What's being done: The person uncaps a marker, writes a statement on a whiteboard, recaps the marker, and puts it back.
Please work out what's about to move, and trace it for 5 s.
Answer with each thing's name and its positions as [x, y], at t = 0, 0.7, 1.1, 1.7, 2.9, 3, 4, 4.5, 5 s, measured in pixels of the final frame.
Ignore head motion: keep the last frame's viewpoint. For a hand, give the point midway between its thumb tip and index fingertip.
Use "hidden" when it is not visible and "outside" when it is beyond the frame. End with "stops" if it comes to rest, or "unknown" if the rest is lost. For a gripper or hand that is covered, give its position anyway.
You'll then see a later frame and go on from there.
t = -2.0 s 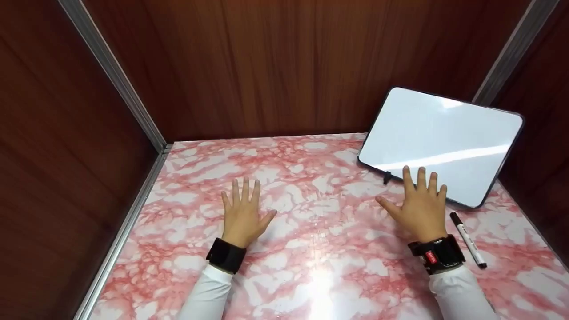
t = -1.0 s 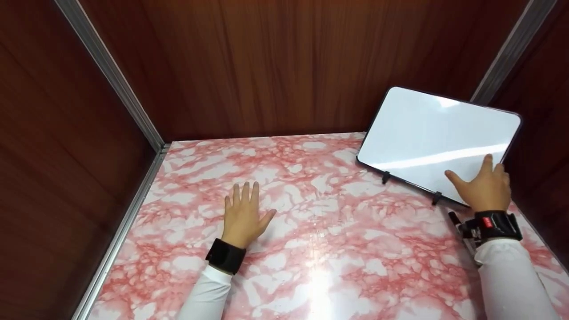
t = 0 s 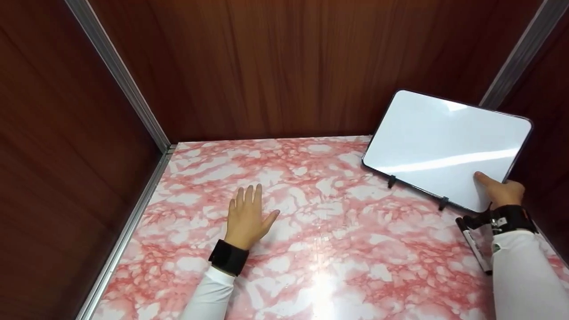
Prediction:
small black-framed whiteboard: [446, 149] [447, 149] [443, 150] [415, 153] [354, 176] [352, 179] [338, 193] [340, 207] [342, 218]
left hand: [273, 195] [272, 194] [276, 194] [287, 192] [291, 185] [291, 185] [290, 204] [289, 218] [290, 228]
right hand: [497, 174] [492, 175] [490, 170] [459, 174] [398, 190] [396, 191] [388, 206] [391, 221] [393, 231]

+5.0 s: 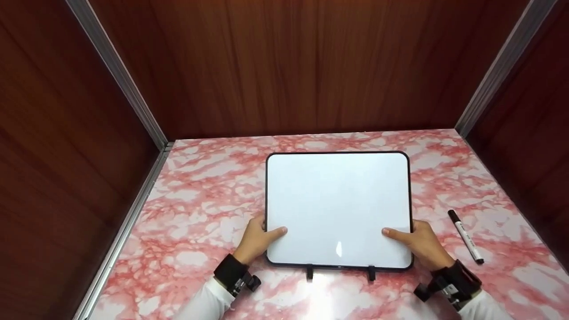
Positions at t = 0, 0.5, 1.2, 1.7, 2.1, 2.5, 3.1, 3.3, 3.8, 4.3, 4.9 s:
white-barreled marker: [467, 238] [467, 238] [467, 238] [467, 239] [464, 230] [453, 210] [420, 204] [404, 206] [373, 228] [358, 244] [353, 250]
black marker cap: [453, 215] [453, 215] [453, 215] [454, 216] [451, 207] [443, 183] [403, 181] [384, 190] [348, 222] [334, 242] [335, 248]
left hand: [288, 220] [288, 220] [289, 220] [289, 221] [288, 220] [287, 217] [276, 199] [293, 204] [328, 224] [341, 240] [337, 249]
right hand: [387, 223] [412, 209] [460, 213] [463, 230] [456, 218] [448, 193] [413, 192] [397, 198] [363, 224] [350, 241] [346, 246]

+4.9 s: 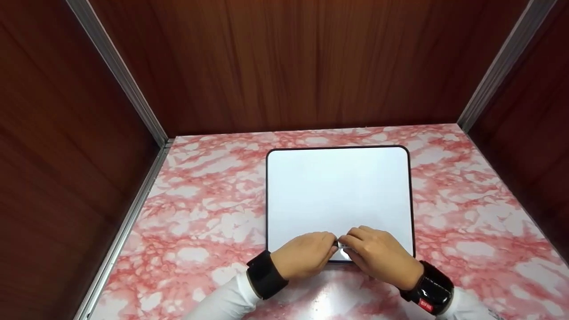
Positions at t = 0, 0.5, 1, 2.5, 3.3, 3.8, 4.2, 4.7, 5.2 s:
white-barreled marker: [354, 246] [354, 249] hidden [377, 232] [380, 244] [378, 245] [375, 246] [365, 238] [370, 245]
black marker cap: [335, 244] [336, 247] hidden [292, 222] [249, 208] [244, 207] [243, 214] stops
left hand: [338, 245] [338, 250] [335, 250] [296, 225] [256, 209] [252, 205] [251, 215] [250, 218] [249, 208]
right hand: [346, 242] [345, 247] [343, 247] [374, 229] [376, 241] [374, 242] [376, 244] [367, 238] [372, 243]

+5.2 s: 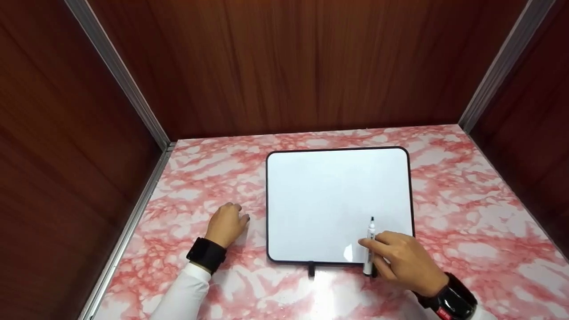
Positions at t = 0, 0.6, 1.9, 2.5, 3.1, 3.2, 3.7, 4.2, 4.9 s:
white-barreled marker: [370, 246] [377, 248] [344, 239] [329, 225] [306, 208] [305, 206] [305, 199] stops
left hand: [250, 211] [285, 216] [291, 224] [299, 226] stops
right hand: [372, 244] [364, 244] [333, 231] [319, 218] [300, 201] [299, 199] [299, 193] stops

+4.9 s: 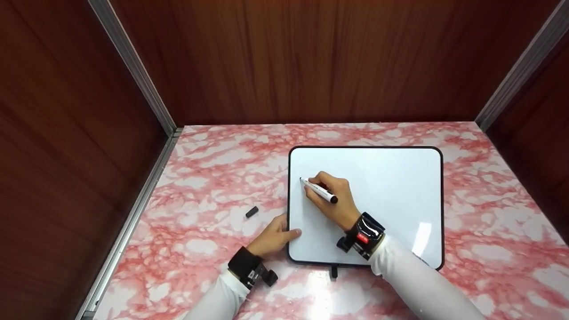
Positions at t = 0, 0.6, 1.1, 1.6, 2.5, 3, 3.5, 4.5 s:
white-barreled marker: [318, 189] [318, 202] [317, 209] [320, 200] [328, 199] [329, 199] [330, 191] [330, 202]
right hand: [312, 183] [312, 196] [312, 204] [314, 194] [321, 193] [323, 193] [323, 184] [323, 195]

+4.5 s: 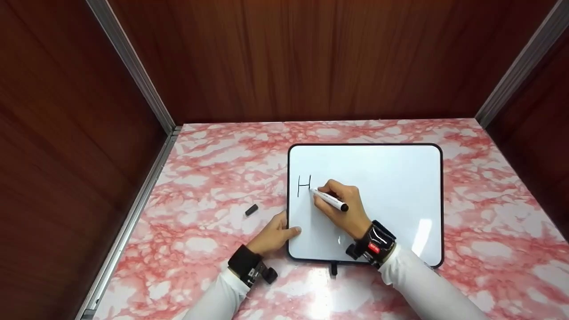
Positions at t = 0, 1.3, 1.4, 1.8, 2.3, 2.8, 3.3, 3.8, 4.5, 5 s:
white-barreled marker: [329, 199] [333, 204] [333, 203] [332, 203] [338, 203] [340, 199] [333, 197] [331, 205] [340, 208] [342, 207]
right hand: [322, 192] [326, 198] [326, 196] [326, 196] [331, 196] [334, 192] [328, 191] [325, 198] [333, 201] [336, 200]

